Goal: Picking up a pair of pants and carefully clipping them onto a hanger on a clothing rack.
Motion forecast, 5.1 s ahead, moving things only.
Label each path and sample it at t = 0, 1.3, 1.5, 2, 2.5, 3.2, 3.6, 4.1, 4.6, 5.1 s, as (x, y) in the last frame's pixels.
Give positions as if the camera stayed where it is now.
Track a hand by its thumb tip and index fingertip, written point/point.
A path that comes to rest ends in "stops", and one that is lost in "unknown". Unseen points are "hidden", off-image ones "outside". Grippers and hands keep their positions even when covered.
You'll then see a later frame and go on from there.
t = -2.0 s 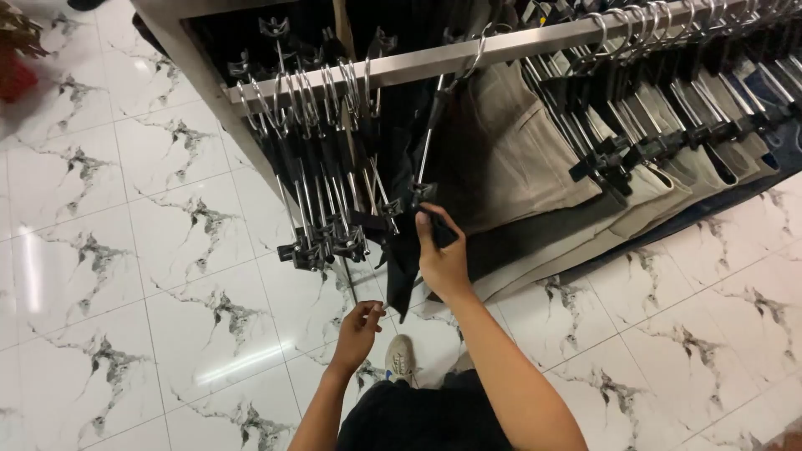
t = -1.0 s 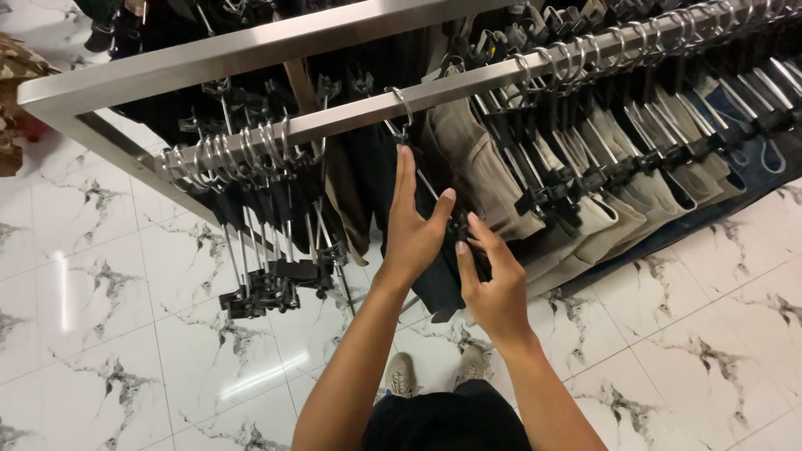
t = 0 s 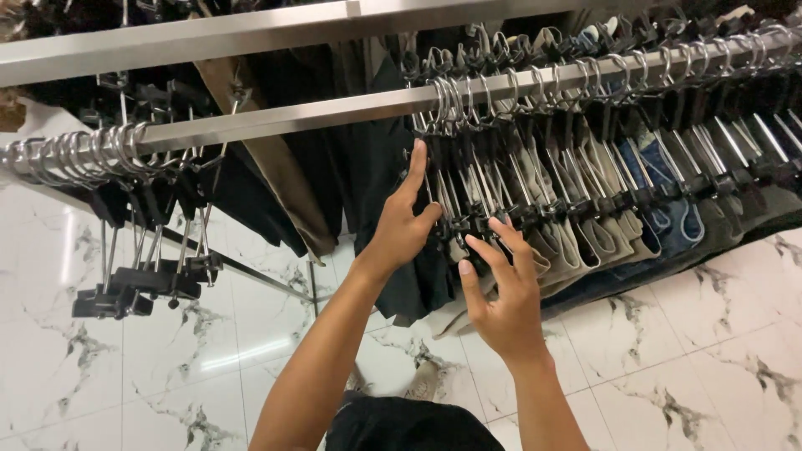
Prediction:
black pants on a clip hanger: (399, 225) (362, 221) stops
metal hanger with black clips: (207, 194) hidden hidden (207, 177) (189, 172) (217, 186) (228, 188) (241, 179) (237, 183) (174, 200)
left hand: (435, 204)/(421, 142) (101, 200)/(76, 153) (146, 178)/(111, 112) (163, 162)/(112, 118) (137, 153)/(104, 120) (137, 158)/(101, 118) (116, 321)/(166, 288) (201, 295)/(210, 287) (194, 301)/(195, 291) (136, 184)/(128, 154)
right hand: (464, 262)/(465, 239) (291, 333)/(283, 304) (231, 303)/(233, 271) (231, 244)/(227, 230) (171, 184)/(179, 151) (205, 204)/(223, 195) (223, 247)/(221, 235) (237, 219)/(237, 220) (252, 226)/(259, 223) (205, 299)/(221, 265)

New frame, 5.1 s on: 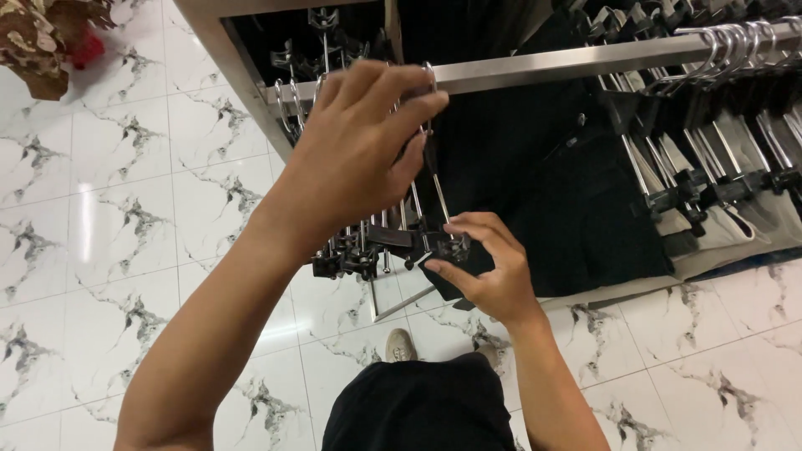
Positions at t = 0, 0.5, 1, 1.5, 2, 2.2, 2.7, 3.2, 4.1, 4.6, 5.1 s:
metal hanger with black clips: (431, 157) (473, 156) (607, 135) (605, 143) (609, 126) (609, 126) hidden hidden hidden hidden hidden
left hand: (422, 135)/(442, 98) (511, 113)/(504, 89) (643, 90)/(643, 65) (670, 159)/(683, 132) (618, 198)/(607, 148) (618, 204)/(611, 150) (460, 336)/(456, 327) (482, 415)/(475, 404) outside outside outside
right hand: (431, 266)/(448, 230) (522, 238)/(529, 221) (603, 229)/(623, 214) (599, 240)/(612, 230) (569, 324)/(563, 311) (561, 374)/(564, 365) outside outside outside outside outside

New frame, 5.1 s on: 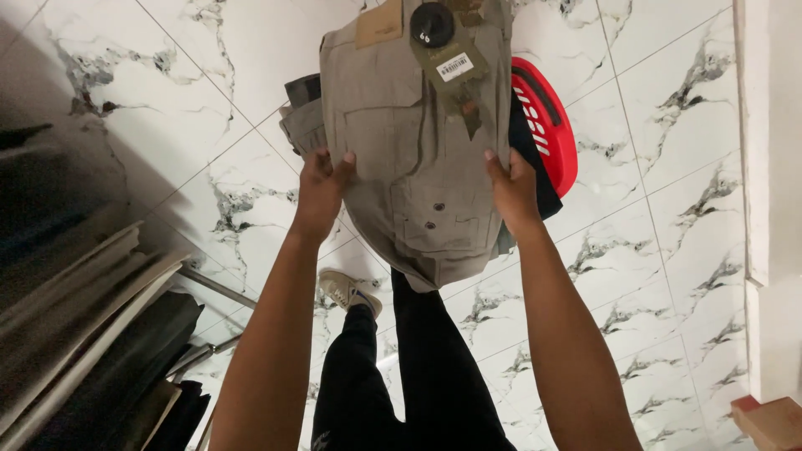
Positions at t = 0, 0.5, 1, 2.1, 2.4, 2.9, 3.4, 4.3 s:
grey-beige cargo pants with tags: (420, 138) (432, 217) (428, 220) outside outside outside outside outside
left hand: (356, 145)/(346, 142) (367, 267)/(356, 241) (375, 201)/(361, 191) outside outside outside outside outside
right hand: (489, 146)/(487, 143) (493, 251)/(495, 228) (480, 200)/(501, 177) outside outside outside outside outside

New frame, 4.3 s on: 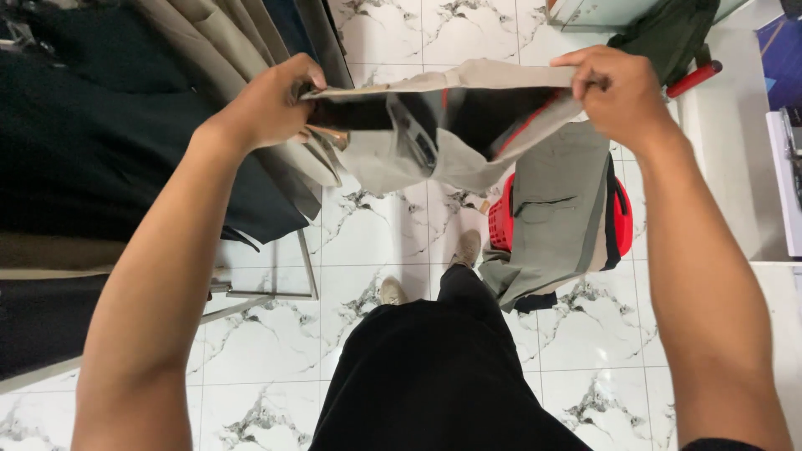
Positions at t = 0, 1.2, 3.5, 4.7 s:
grey-beige cargo pants with tags: (439, 132) outside outside (457, 29)
left hand: (303, 103)/(322, 94) outside outside (390, 74)/(390, 81)
right hand: (596, 94)/(575, 106) outside outside (534, 57)/(525, 63)

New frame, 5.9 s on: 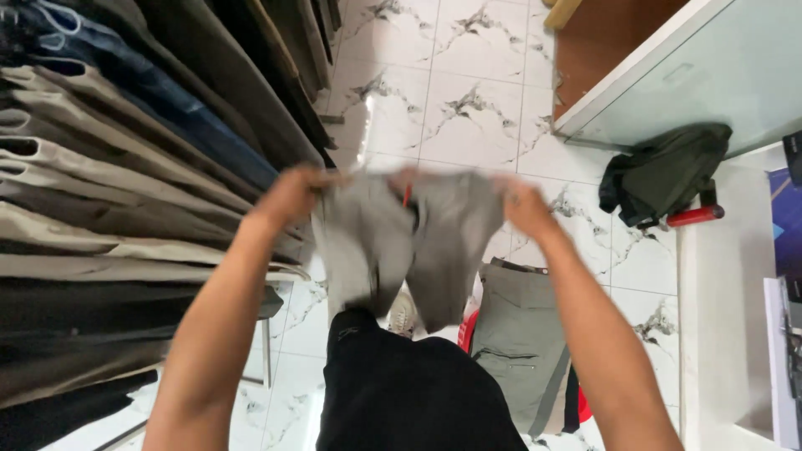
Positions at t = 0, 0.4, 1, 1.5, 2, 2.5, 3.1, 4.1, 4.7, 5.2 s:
grey-beige cargo pants with tags: (407, 232) (417, 134) (422, 184) (403, 236) (379, 249) (293, 305) outside outside (89, 437) (45, 441)
left hand: (317, 196)/(337, 187) (308, 145)/(304, 108) (315, 144)/(342, 125) (321, 251)/(334, 251) (283, 244)/(272, 236) (209, 364)/(191, 355) outside outside outside outside
right hand: (508, 198)/(493, 182) (559, 170)/(545, 134) (540, 146)/(523, 126) (494, 251)/(482, 236) (490, 209)/(500, 207) (391, 232)/(405, 224) (211, 394)/(215, 386) outside outside outside

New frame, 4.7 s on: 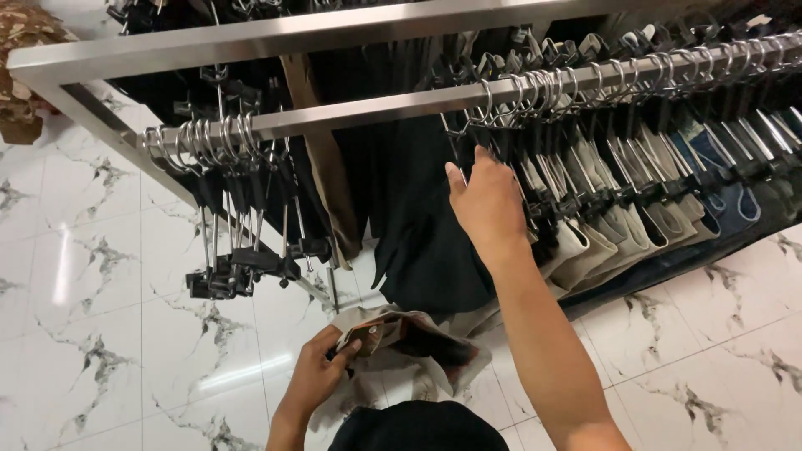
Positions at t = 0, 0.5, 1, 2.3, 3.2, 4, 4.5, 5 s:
metal hanger with black clips: (459, 150) (448, 135) (419, 256) (442, 353) outside outside outside outside
grey-beige cargo pants with tags: (407, 345) (404, 323) (374, 320) (389, 359) outside outside outside outside
left hand: (357, 342)/(354, 350) (354, 316)/(357, 317) (362, 307)/(344, 321) (389, 374)/(372, 390) outside outside outside outside
right hand: (450, 165)/(477, 151) (449, 140)/(463, 154) (415, 264)/(417, 248) (434, 354)/(429, 356) outside outside outside outside

